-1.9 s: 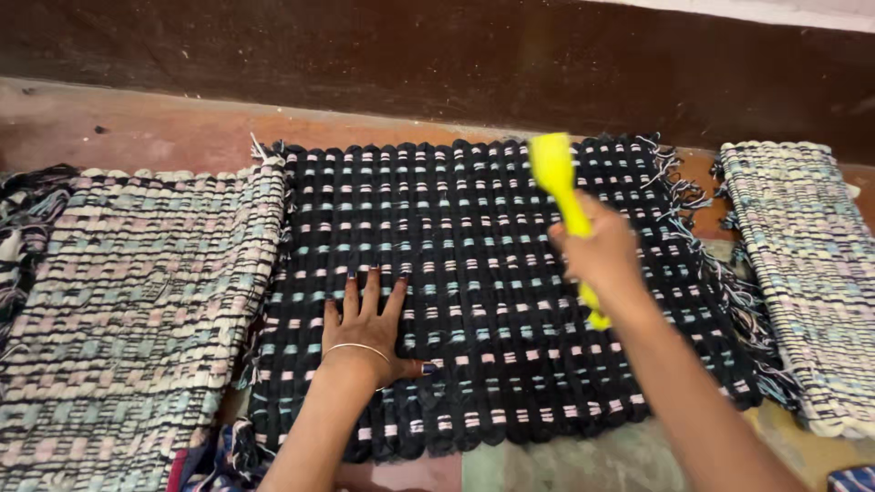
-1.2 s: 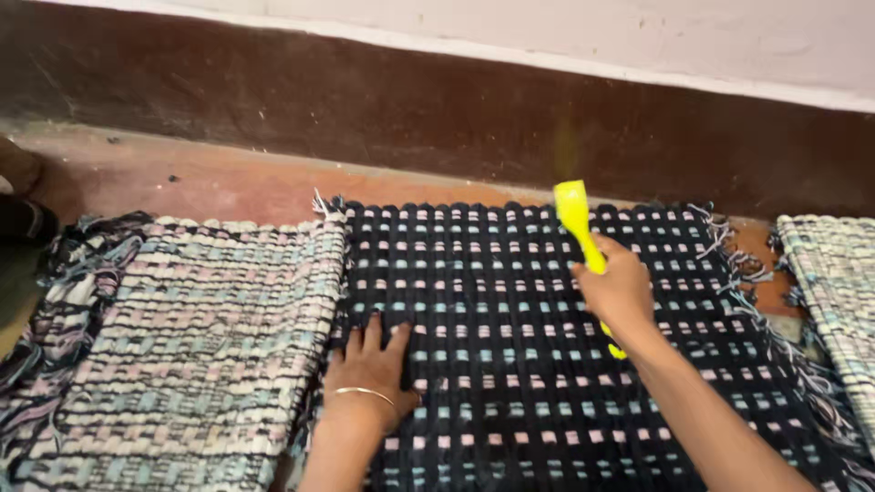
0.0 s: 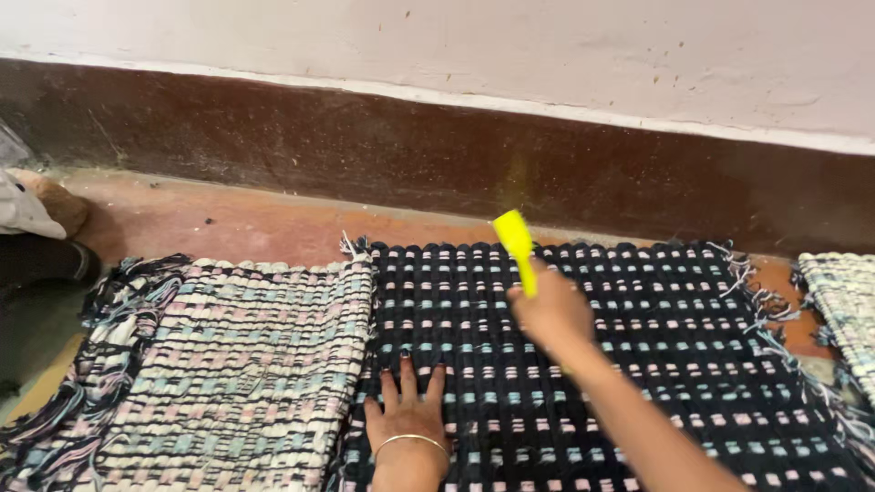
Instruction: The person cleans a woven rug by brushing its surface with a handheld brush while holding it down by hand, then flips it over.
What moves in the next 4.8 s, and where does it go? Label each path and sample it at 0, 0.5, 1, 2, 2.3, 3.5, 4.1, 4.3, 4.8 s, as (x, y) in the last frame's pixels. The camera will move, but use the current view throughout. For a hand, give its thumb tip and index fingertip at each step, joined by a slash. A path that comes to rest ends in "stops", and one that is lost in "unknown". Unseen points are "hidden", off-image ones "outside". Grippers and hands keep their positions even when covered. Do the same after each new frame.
yellow handheld brush: (529, 283) (588, 285) (541, 353) (454, 397) (617, 354) (624, 382) (638, 446) (681, 448) (687, 477)
left hand: (449, 444)/(438, 363) (450, 453)/(433, 366) (450, 446)/(436, 361) (447, 455)/(435, 368) (446, 453)/(436, 366) outside/(446, 398) outside/(446, 386) outside/(453, 390) outside/(460, 398)
right hand: (516, 285)/(529, 252) (563, 282)/(574, 253) (527, 375)/(540, 340) (472, 422)/(462, 360) (589, 352)/(613, 313) (609, 403)/(627, 351) (622, 467)/(645, 395) (671, 455)/(677, 409) (673, 482)/(674, 433)

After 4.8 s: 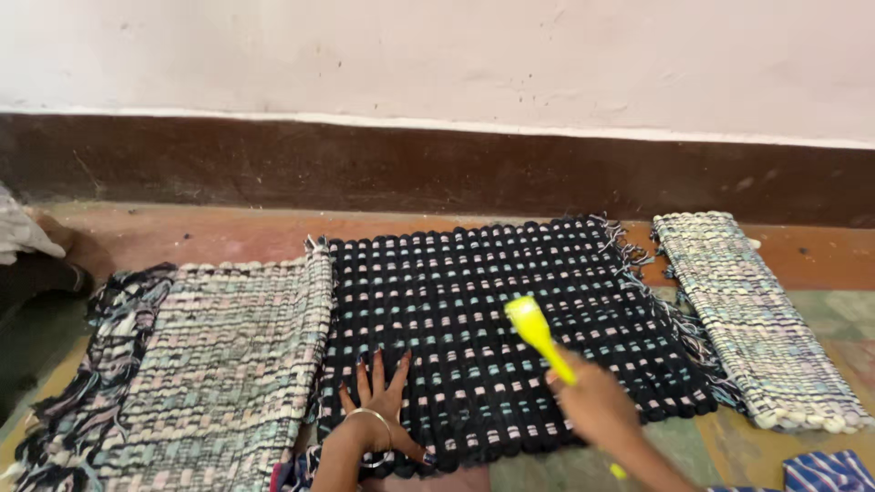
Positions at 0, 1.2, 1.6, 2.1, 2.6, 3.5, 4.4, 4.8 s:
yellow handheld brush: (563, 374) (572, 391) (572, 399) (533, 491) (537, 470) (543, 328) (647, 332) (655, 344)
black woven rug with pastel checks: (492, 335) (487, 326) (488, 323) (487, 323) (485, 324) (485, 334) (533, 323) (562, 317)
left hand: (424, 462)/(406, 353) (431, 456)/(405, 351) (433, 450)/(409, 351) (433, 447)/(410, 351) (436, 446)/(409, 349) (354, 370)/(317, 359) (495, 294)/(482, 274) (491, 343)/(480, 320)
right hand: (552, 378)/(556, 347) (560, 391)/(565, 353) (562, 416)/(564, 372) outside/(512, 454) outside/(531, 443) (521, 327)/(532, 304) (637, 336)/(635, 315) (642, 347)/(644, 325)

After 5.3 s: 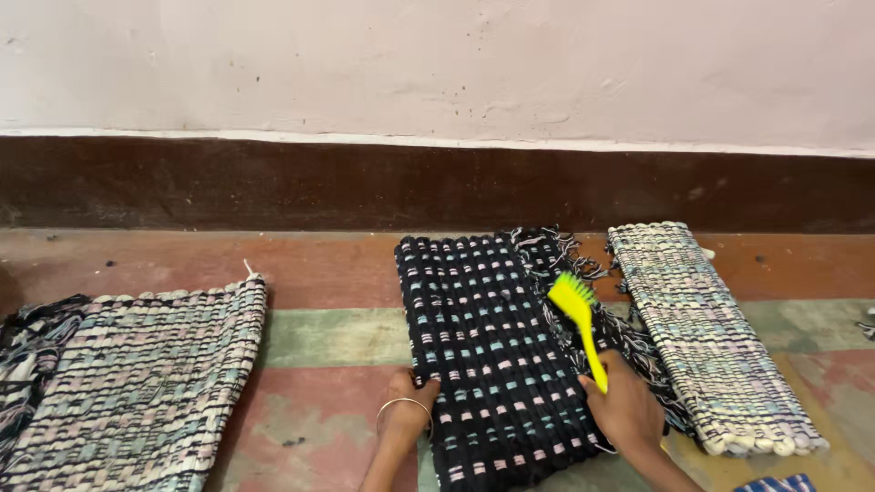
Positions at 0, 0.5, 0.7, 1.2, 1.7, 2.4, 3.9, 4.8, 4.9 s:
yellow handheld brush: (595, 364) (475, 324) (528, 274) (626, 326) (574, 347) (587, 360) (389, 354) (416, 379) (398, 361)
black woven rug with pastel checks: (499, 348) (412, 339) (405, 261) (460, 349) (456, 367) (480, 375) stops
left hand: (432, 385)/(417, 385) (347, 268)/(351, 283) (413, 164)/(389, 181) (421, 355)/(409, 339) (410, 410)/(379, 364) (409, 437)/(374, 362) (388, 379)/(370, 344) (388, 375)/(369, 337) (390, 378)/(365, 344)
right hand: (583, 379)/(602, 369) (460, 374)/(483, 368) (498, 310)/(518, 306) (607, 346)/(621, 330) (573, 358)/(571, 343) (578, 367)/(580, 351) (384, 361)/(394, 330) (416, 388)/(432, 362) (389, 369)/(394, 344)

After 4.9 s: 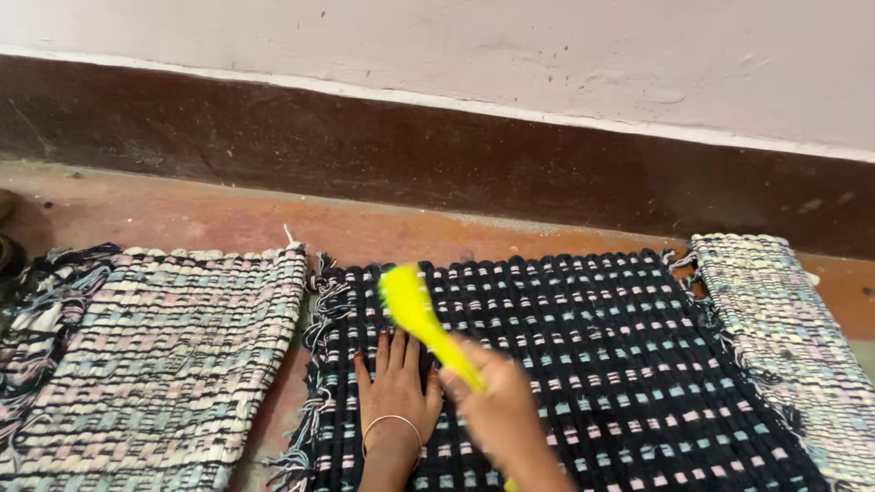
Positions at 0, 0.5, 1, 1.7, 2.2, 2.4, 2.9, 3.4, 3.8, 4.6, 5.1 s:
yellow handheld brush: (455, 364) (400, 354) (451, 381) (337, 350) (367, 355) (455, 326) (444, 379) (391, 428) (463, 361) (503, 382) (392, 471)
black woven rug with pastel checks: (540, 385) (530, 381) (533, 381) (517, 380) (520, 380) (518, 377) (525, 385) (509, 389) (510, 393) (514, 397) (526, 400)
left hand: (438, 377)/(412, 336) (431, 387)/(411, 335) (419, 365)/(386, 323) (354, 378)/(318, 329) (363, 375)/(315, 331) (360, 375)/(317, 329) (328, 371)/(329, 324) (311, 331)/(337, 311) (312, 334)/(327, 303) (319, 336)/(337, 308) (322, 339)/(339, 311)
right hand: (446, 372)/(450, 344) (409, 357)/(402, 344) (434, 391)/(451, 357) (334, 356)/(341, 324) (366, 355)/(377, 317) (439, 331)/(441, 304) (434, 398)/(445, 363) (391, 454)/(389, 415) (444, 373)/(450, 351) (490, 403)/(499, 361) outside/(379, 445)

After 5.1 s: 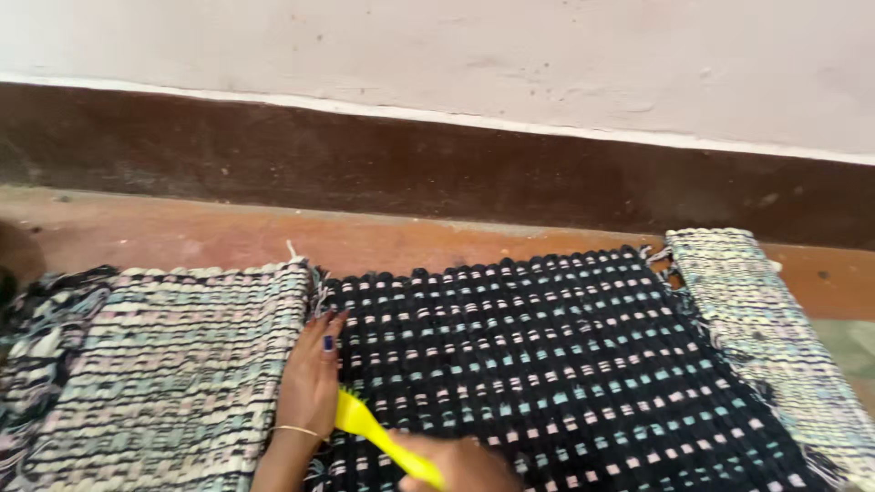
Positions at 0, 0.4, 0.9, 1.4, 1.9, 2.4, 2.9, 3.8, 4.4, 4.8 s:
yellow handheld brush: (407, 462) (584, 338) (552, 316) (400, 355) (433, 312) (486, 304) (465, 317) (533, 332) (556, 286) (395, 335)
black woven rug with pastel checks: (526, 385) (524, 383) (516, 375) (519, 375) (512, 366) stops
left hand: (332, 343)/(345, 316) (383, 362)/(369, 322) (393, 381)/(372, 336) stops
right hand: (409, 490)/(392, 439) (564, 332)/(575, 312) (532, 313)/(543, 288) (391, 365)/(386, 322) (420, 323)/(431, 284) (462, 306)/(477, 272) (447, 326)/(460, 294) (518, 341)/(531, 305) (539, 287)/(542, 272) (380, 347)/(397, 321)

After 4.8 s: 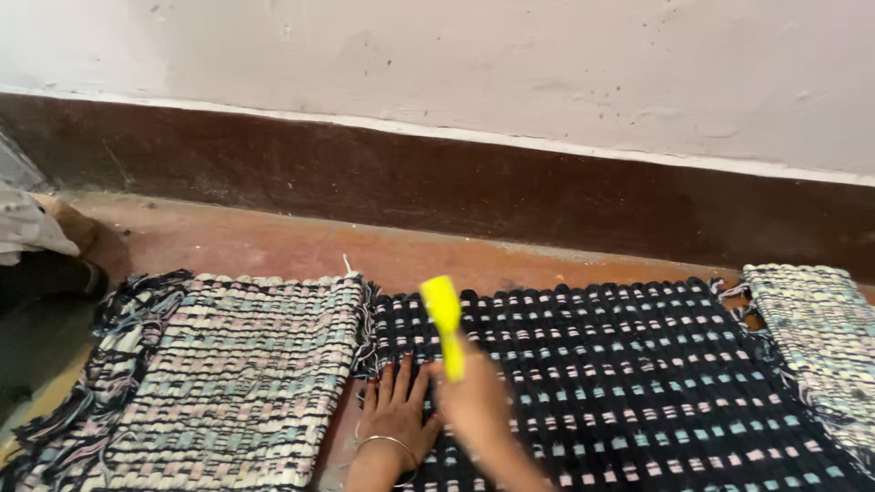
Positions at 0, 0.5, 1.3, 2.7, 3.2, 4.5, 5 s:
yellow handheld brush: (453, 361) (556, 349) (486, 405) (651, 388) (561, 393) (638, 422) (727, 390)
black woven rug with pastel checks: (574, 403) (570, 403) (583, 414) (577, 427) (576, 429) (581, 431) (580, 437)
left hand: (442, 413)/(423, 360) (444, 413)/(424, 361) (444, 412)/(425, 361) (488, 460)/(451, 404) (487, 462)/(452, 406) (532, 454)/(512, 404) (554, 440)/(519, 410)
right hand: (438, 372)/(455, 346) (535, 354)/(546, 318) (480, 415)/(485, 361) (619, 392)/(634, 353) (544, 413)/(551, 369) (623, 434)/(606, 401) (710, 394)/(700, 359)

